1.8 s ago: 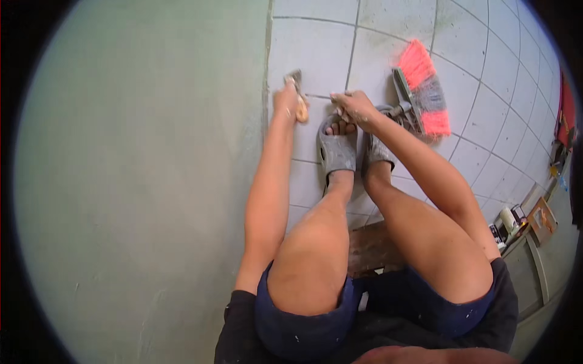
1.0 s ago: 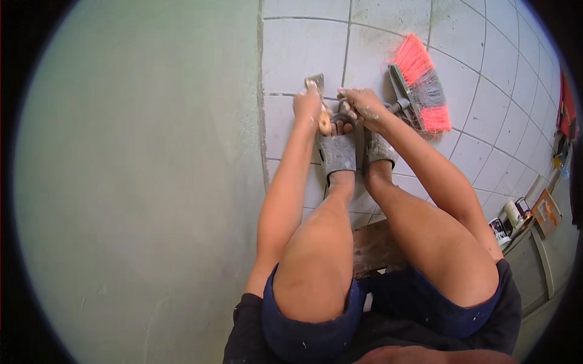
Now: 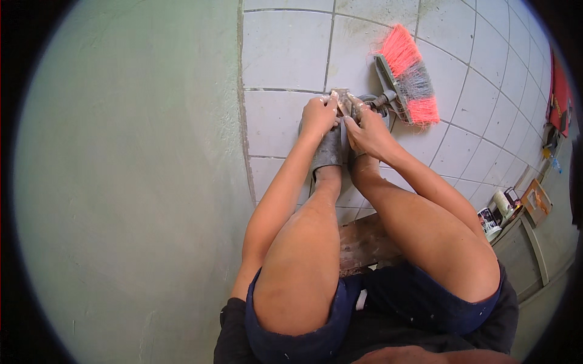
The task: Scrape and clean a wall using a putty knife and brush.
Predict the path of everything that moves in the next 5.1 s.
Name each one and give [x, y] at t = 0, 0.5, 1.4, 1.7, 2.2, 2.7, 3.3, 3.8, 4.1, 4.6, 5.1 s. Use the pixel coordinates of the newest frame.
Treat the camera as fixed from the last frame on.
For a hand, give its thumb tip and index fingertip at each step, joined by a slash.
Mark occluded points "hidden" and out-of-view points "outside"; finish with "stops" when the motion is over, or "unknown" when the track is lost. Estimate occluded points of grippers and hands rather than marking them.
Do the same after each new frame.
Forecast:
putty knife with wooden handle: [344, 109] [335, 95] [341, 97] [338, 79] [292, 118] [283, 118] [266, 128] [271, 131] [276, 127] [280, 127] [297, 125]
pink and gray broom head: [405, 78] [405, 78] [405, 78] [405, 78] [404, 70] [424, 31] [388, 10] [320, 63] outside [413, 2] [398, 20]
left hand: [335, 94]/[337, 109] [329, 83]/[334, 95] [334, 83]/[335, 93] [330, 64]/[332, 74] [285, 100]/[293, 110] [273, 99]/[284, 112] [249, 116]/[265, 128] [257, 118]/[272, 129] [261, 113]/[275, 124] [266, 113]/[278, 124] [286, 106]/[294, 118]
right hand: [345, 114]/[348, 95] [331, 101]/[334, 100] [337, 92]/[339, 97] [335, 79]/[334, 85] [407, 107]/[402, 79] [427, 63]/[436, 58] outside [338, 54]/[333, 46] outside outside [423, 20]/[427, 14]

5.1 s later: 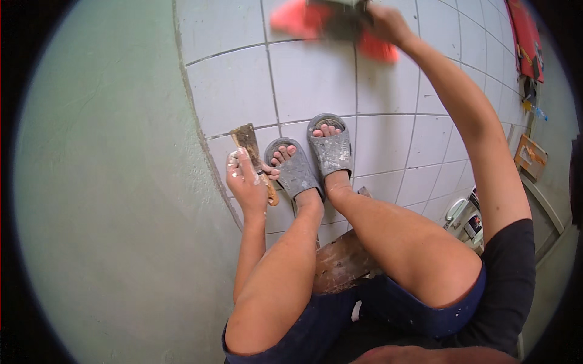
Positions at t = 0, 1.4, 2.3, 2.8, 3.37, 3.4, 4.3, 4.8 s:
putty knife with wooden handle: [256, 165] [271, 166] [258, 166] [258, 158] [260, 169] [261, 169] [266, 171] [271, 177]
pink and gray broom head: [335, 25] [445, 101] [461, 140] outside [415, 52] [401, 41] outside [270, 99]
left hand: [241, 150]/[252, 158] [259, 146]/[267, 157] [247, 148]/[254, 161] [245, 139]/[254, 150] [248, 150]/[255, 162] [249, 150]/[256, 161] [257, 150]/[264, 161] [264, 157]/[273, 164]
right hand: [360, 17]/[363, 10] [432, 100]/[434, 102] [466, 133]/[470, 140] outside [403, 60]/[405, 61] [383, 45]/[384, 45] [307, 5]/[308, 2] [284, 93]/[269, 86]

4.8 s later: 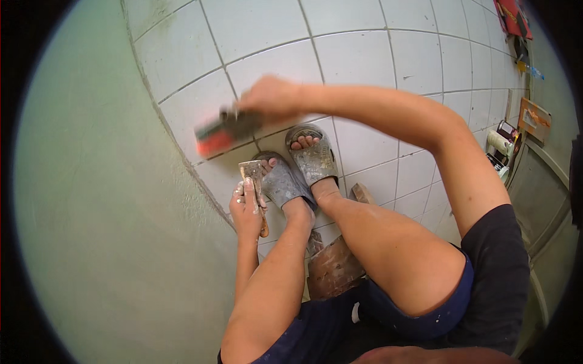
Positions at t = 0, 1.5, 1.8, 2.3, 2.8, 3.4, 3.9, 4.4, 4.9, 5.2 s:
putty knife with wooden handle: [257, 197] [244, 201] [239, 189] [242, 155] [244, 104] [237, 100] [210, 87] [222, 94] [207, 96] [199, 95]
pink and gray broom head: [239, 126] [200, 125] [216, 102] [257, 54] stops
left hand: [246, 180]/[257, 184] [230, 193]/[243, 198] [224, 176]/[239, 181] [224, 147]/[238, 147] [241, 137]/[198, 135] [241, 133]/[198, 132] [235, 132]/[194, 129] [234, 132]/[200, 130] [225, 134]/[202, 131] [236, 135]/[200, 129]
right hand: [254, 113]/[238, 110] [219, 108]/[206, 102] outside [249, 154]/[245, 124] [255, 110]/[254, 105] [245, 105]/[251, 104] [224, 89]/[224, 88] [231, 96]/[236, 95] [215, 98]/[218, 96] [210, 92]/[210, 91]

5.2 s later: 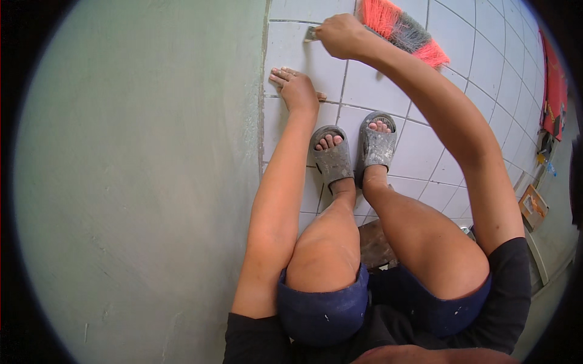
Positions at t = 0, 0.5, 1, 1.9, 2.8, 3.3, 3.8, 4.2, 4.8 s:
putty knife with wooden handle: [319, 35] [345, 38] [330, 52] [314, 65] [311, 59] [304, 73] [307, 86] [291, 74] [283, 70]
left hand: [310, 92]/[282, 68] [318, 92]/[280, 67] [314, 91]/[279, 66] [300, 85]/[282, 68] [312, 93]/[282, 71] [296, 66]/[306, 71] [301, 74]/[306, 79] [287, 66]/[292, 71] [280, 65]/[286, 68]
right hand: [332, 38]/[329, 38] [356, 42]/[345, 41] [337, 57]/[335, 57] [322, 79]/[323, 77] [315, 72]/[318, 69] [315, 90]/[314, 87] [318, 104]/[317, 99] [297, 93]/[298, 93] [292, 89]/[292, 87]

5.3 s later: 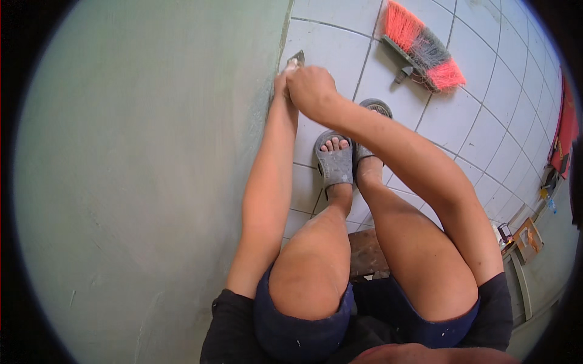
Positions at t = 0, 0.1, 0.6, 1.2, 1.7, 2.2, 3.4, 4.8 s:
putty knife with wooden handle: [298, 66] [294, 62] [296, 67] [304, 53] [302, 43] [304, 30] [313, 36] [317, 76]
left hand: [293, 58]/[297, 62] [292, 57]/[297, 62] [291, 62]/[296, 66] [298, 51]/[305, 57] [294, 35]/[303, 41] [299, 29]/[308, 34] [308, 35]/[312, 40] [311, 69]/[317, 75]
right hand: [297, 84]/[299, 74] [296, 84]/[298, 75] [299, 91]/[300, 81] [303, 77]/[308, 73] [303, 64]/[306, 60] [306, 58]/[309, 55] [314, 56]/[315, 53] [316, 97]/[318, 97]

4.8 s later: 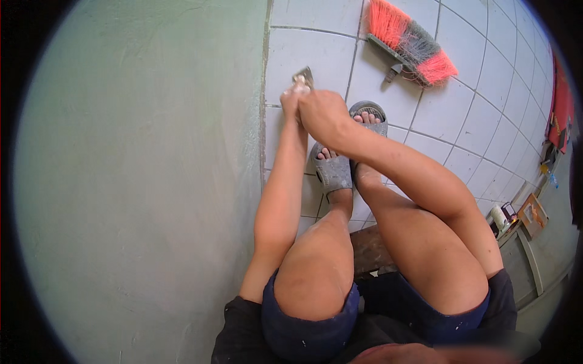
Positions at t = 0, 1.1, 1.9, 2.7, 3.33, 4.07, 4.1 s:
putty knife with wooden handle: [305, 84] [330, 94] [341, 109] [312, 145] [296, 180] [296, 185] [296, 186]
pink and gray broom head: [409, 45] [409, 45] [409, 45] [407, 42] [321, 130] [311, 138] [308, 130]
left hand: [298, 76]/[305, 81] [326, 83]/[330, 89] [338, 99]/[343, 109] [299, 124]/[307, 135] [278, 167]/[286, 169] [287, 174]/[288, 179] [288, 175]/[289, 179]
right hand: [307, 107]/[309, 106] [335, 119]/[337, 119] [344, 140]/[349, 136] [421, 69]/[422, 39] [355, 118]/[341, 109] [341, 107]/[333, 103] [336, 118]/[330, 115]

